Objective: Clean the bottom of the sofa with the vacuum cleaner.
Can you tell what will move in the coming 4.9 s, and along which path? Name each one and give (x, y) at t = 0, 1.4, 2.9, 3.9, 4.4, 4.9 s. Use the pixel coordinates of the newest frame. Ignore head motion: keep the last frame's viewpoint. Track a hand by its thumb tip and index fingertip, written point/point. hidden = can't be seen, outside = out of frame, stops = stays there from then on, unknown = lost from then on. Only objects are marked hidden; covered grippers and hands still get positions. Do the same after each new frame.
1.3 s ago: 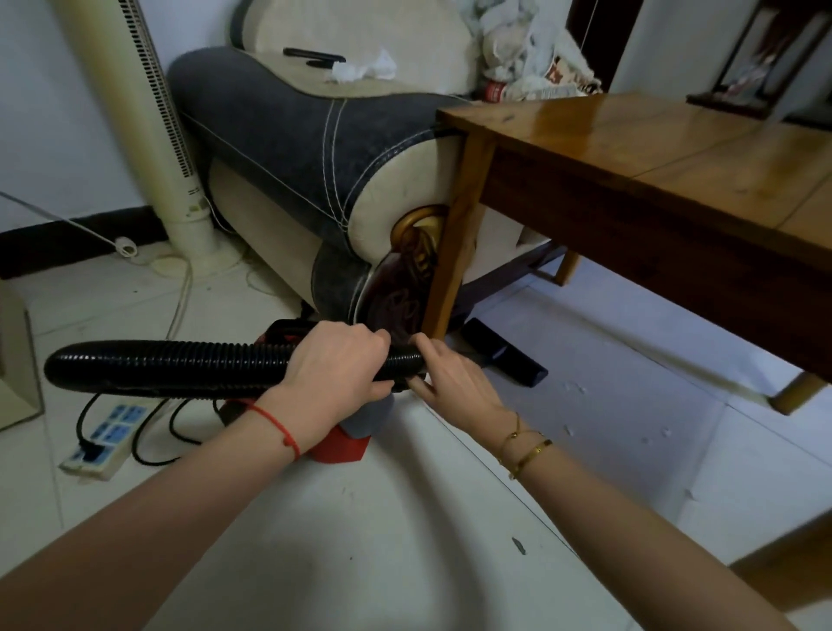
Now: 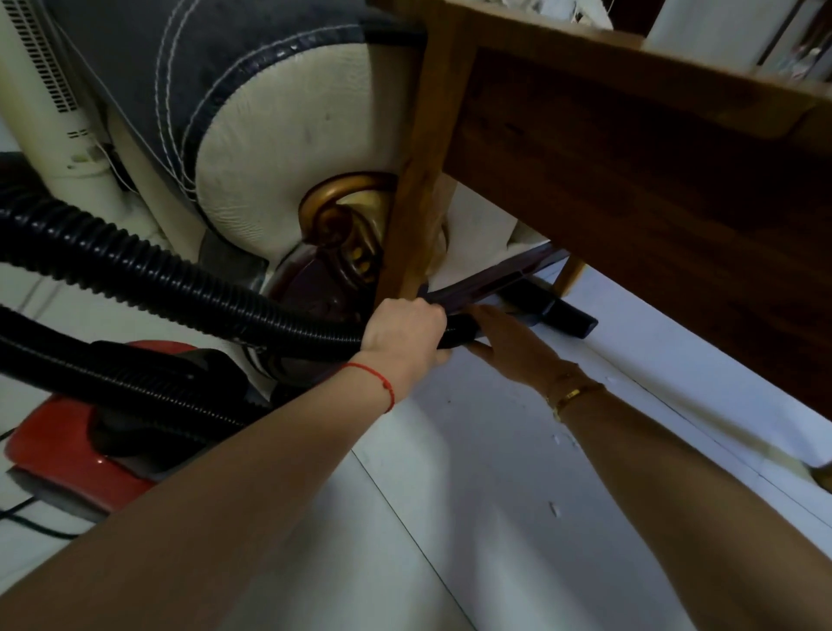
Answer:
black vacuum hose with floor nozzle: (452, 329) (289, 457) (447, 364) (290, 324) (276, 300) (275, 294)
red and grey vacuum cleaner body: (137, 423) (137, 423) (137, 423) (141, 463) (191, 436) (183, 448)
left hand: (448, 335)/(429, 315) (287, 483)/(254, 436) (451, 376)/(429, 346) (176, 536)/(201, 471) (132, 405)/(178, 350) (124, 380)/(161, 356)
right hand: (461, 341)/(461, 309) (288, 453)/(334, 423) (437, 381)/(452, 360) (295, 374)/(316, 342) (279, 342)/(303, 330) (272, 331)/(294, 318)

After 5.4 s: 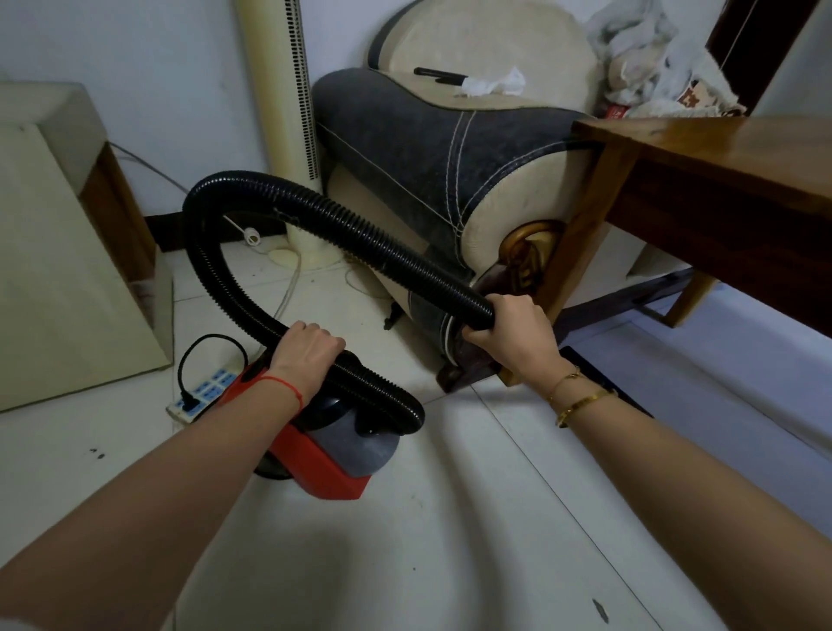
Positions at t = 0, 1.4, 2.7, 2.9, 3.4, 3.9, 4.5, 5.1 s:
black vacuum hose with floor nozzle: (465, 306) (478, 339) (572, 337) (562, 340) (507, 359) (511, 369) (598, 370) (623, 377)
red and grey vacuum cleaner body: (312, 423) (304, 403) stops
left hand: (320, 357)/(334, 351) (463, 339)/(461, 314) (559, 339)/(555, 322) (548, 343)/(544, 326) (496, 365)/(489, 338) (497, 371)/(495, 345) (587, 377)/(582, 353) (614, 379)/(607, 358)
right hand: (466, 326)/(475, 312) (467, 353)/(489, 336) (579, 347)/(580, 329) (570, 350)/(571, 333) (522, 368)/(527, 348) (518, 375)/(531, 357) (602, 382)/(609, 351) (622, 388)/(629, 376)

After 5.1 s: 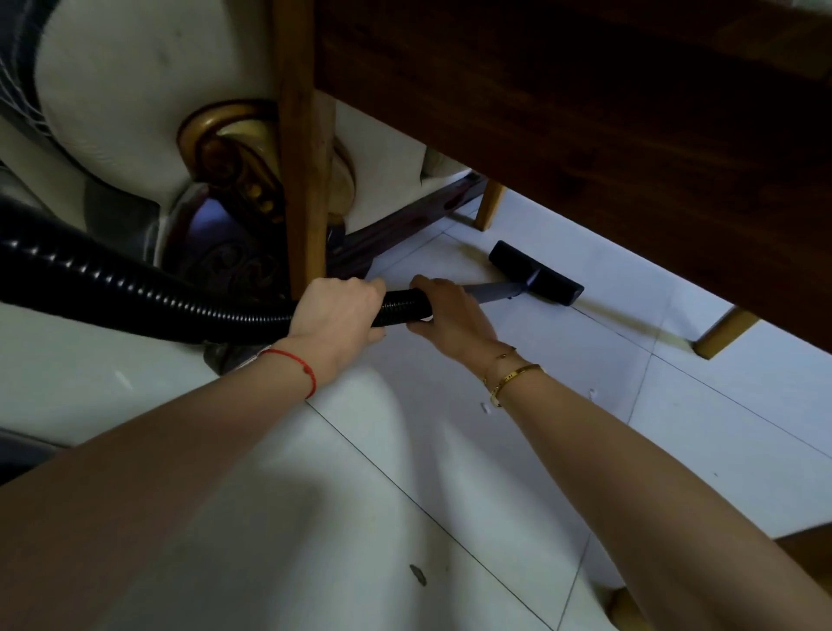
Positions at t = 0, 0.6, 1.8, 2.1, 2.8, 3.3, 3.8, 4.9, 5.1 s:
black vacuum hose with floor nozzle: (400, 307) (318, 327) (284, 380) (189, 421) (225, 378) (331, 296) (323, 298) outside outside
left hand: (384, 314)/(374, 288) (292, 335)/(282, 310) (243, 397)/(233, 364) (133, 450)/(113, 410) (181, 402)/(167, 371) (308, 307)/(297, 283) (311, 309)/(291, 287) outside outside
right hand: (405, 319)/(412, 301) (327, 341)/(335, 313) (300, 393)/(305, 363) (216, 434)/(224, 396) (251, 392)/(249, 353) (341, 313)/(342, 286) (334, 315)/(338, 287) outside outside

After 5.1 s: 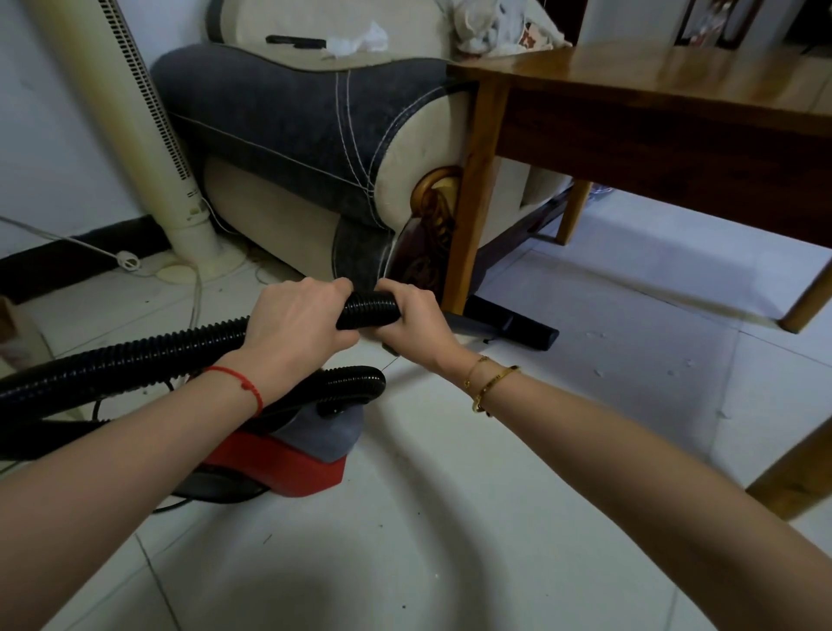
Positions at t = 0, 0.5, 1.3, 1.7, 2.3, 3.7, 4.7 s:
black vacuum hose with floor nozzle: (368, 310) (432, 303) (533, 312) (523, 313) (459, 319) (485, 290) (449, 312)
left hand: (354, 317)/(344, 295) (423, 309)/(412, 292) (526, 316)/(516, 304) (518, 315)/(507, 303) (456, 326)/(445, 309) (480, 294)/(470, 284) (448, 317)/(431, 308)
right hand: (365, 323)/(378, 316) (423, 313)/(436, 308) (530, 320)/(536, 313) (518, 321)/(526, 315) (455, 329)/(464, 322) (482, 298)/(487, 291) (446, 322)/(453, 313)

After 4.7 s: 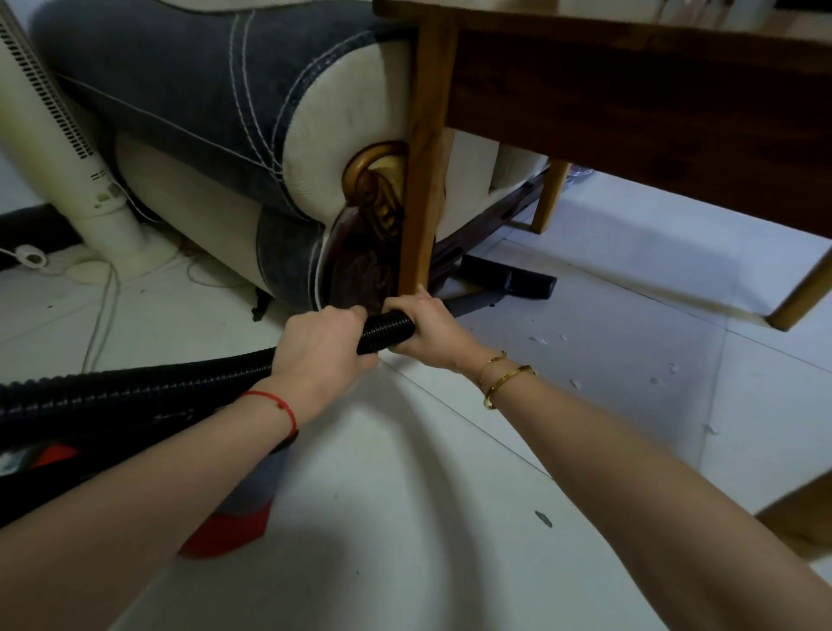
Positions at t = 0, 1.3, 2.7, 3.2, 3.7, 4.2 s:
black vacuum hose with floor nozzle: (385, 330) (412, 310) (402, 321) (308, 369) (274, 359) (409, 360)
left hand: (382, 339)/(359, 326) (411, 318)/(390, 305) (399, 330)/(383, 315) (304, 386)/(282, 363) (273, 386)/(248, 361) (405, 372)/(389, 347)
right hand: (384, 341)/(391, 330) (405, 326)/(414, 308) (395, 332)/(405, 317) (311, 383)/(319, 358) (286, 371)/(296, 346) (411, 371)/(412, 353)

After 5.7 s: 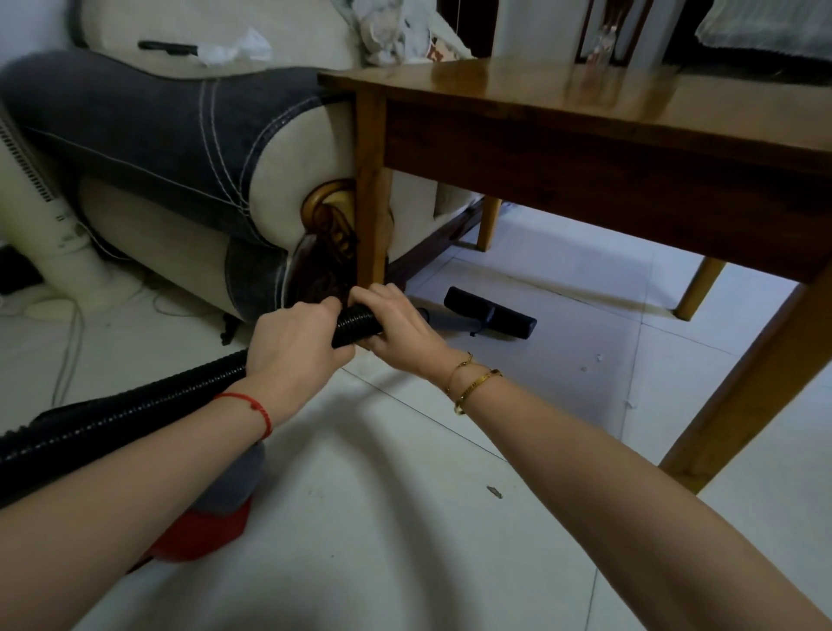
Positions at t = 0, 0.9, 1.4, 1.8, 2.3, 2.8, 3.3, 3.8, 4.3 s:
black vacuum hose with floor nozzle: (355, 325) (378, 336) (398, 329) (398, 333) (368, 354) (322, 376) (298, 369) (374, 344) (420, 324)
left hand: (353, 332)/(339, 312) (370, 341)/(359, 331) (392, 334)/(382, 326) (392, 338)/(382, 330) (362, 359)/(350, 351) (316, 382)/(302, 366) (290, 378)/(274, 370) (370, 351)/(358, 339) (415, 327)/(403, 319)
right hand: (359, 330)/(353, 312) (383, 341)/(374, 335) (403, 332)/(398, 331) (400, 336)/(396, 333) (375, 357)/(367, 354) (328, 381)/(324, 374) (312, 372)/(309, 368) (379, 349)/(376, 345) (422, 329)/(419, 322)

